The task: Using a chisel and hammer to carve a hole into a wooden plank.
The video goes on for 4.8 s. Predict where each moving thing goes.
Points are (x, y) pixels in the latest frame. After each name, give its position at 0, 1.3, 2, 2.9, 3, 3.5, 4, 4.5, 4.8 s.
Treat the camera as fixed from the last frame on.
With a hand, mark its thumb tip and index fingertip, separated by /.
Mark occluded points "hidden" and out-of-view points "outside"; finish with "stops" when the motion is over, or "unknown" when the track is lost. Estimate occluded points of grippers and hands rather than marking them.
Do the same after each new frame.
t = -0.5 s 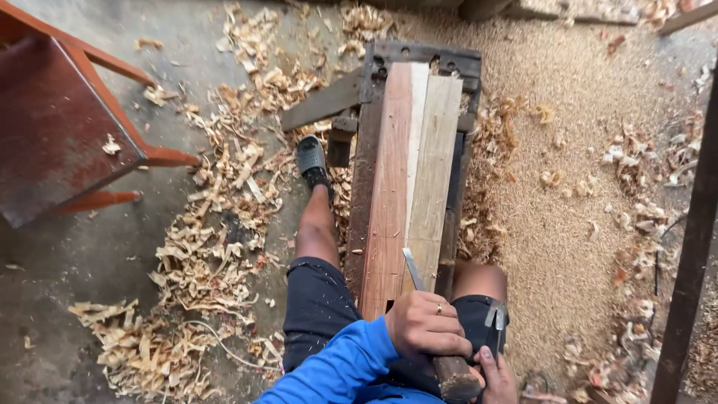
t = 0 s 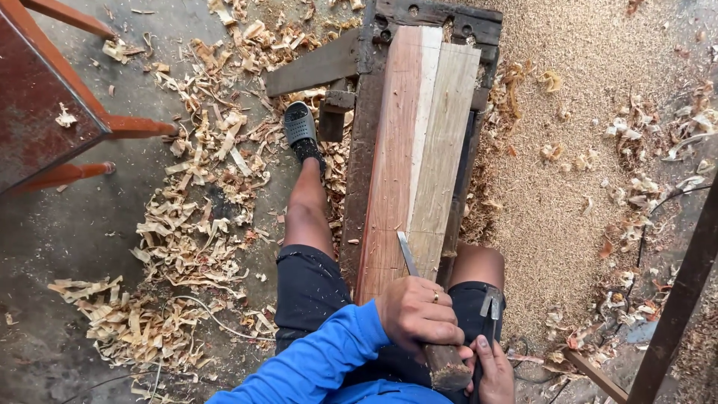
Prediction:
wooden-handled chisel: (427, 310) (428, 299) hidden (443, 240) (451, 298) (405, 277) (424, 273) (436, 274) (422, 250)
claw hammer: (486, 334) (484, 325) (487, 247) (499, 319) (480, 313) (483, 315) (485, 311) (487, 310) (492, 309)
left hand: (433, 367)/(457, 334) (442, 342)/(452, 317) (462, 213)/(456, 197) (481, 246)/(465, 225) (499, 323)/(475, 294) (421, 282)/(423, 249) (460, 293)/(441, 247) (468, 293)/(460, 253) (457, 266)/(445, 256)
right hand: (483, 338)/(470, 349) (482, 328)/(473, 338) (488, 290)/(505, 269) (495, 326)/(480, 323) (475, 322)/(460, 325) (491, 308)/(470, 314) (492, 304)/(469, 310) (496, 305)/(472, 311) (500, 305)/(475, 311)

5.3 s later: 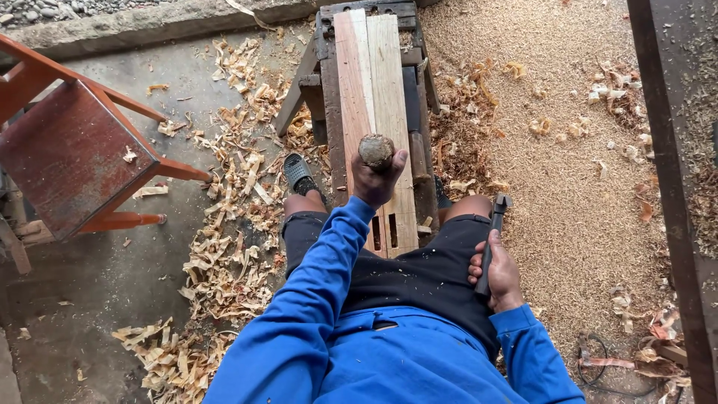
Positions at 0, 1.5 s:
wooden-handled chisel: (376, 156) (397, 172)
claw hammer: (491, 241) (482, 183)
left hand: (404, 153)/(396, 156) (421, 175)/(415, 165)
right hand: (498, 232)/(480, 249) (466, 228)/(474, 209)

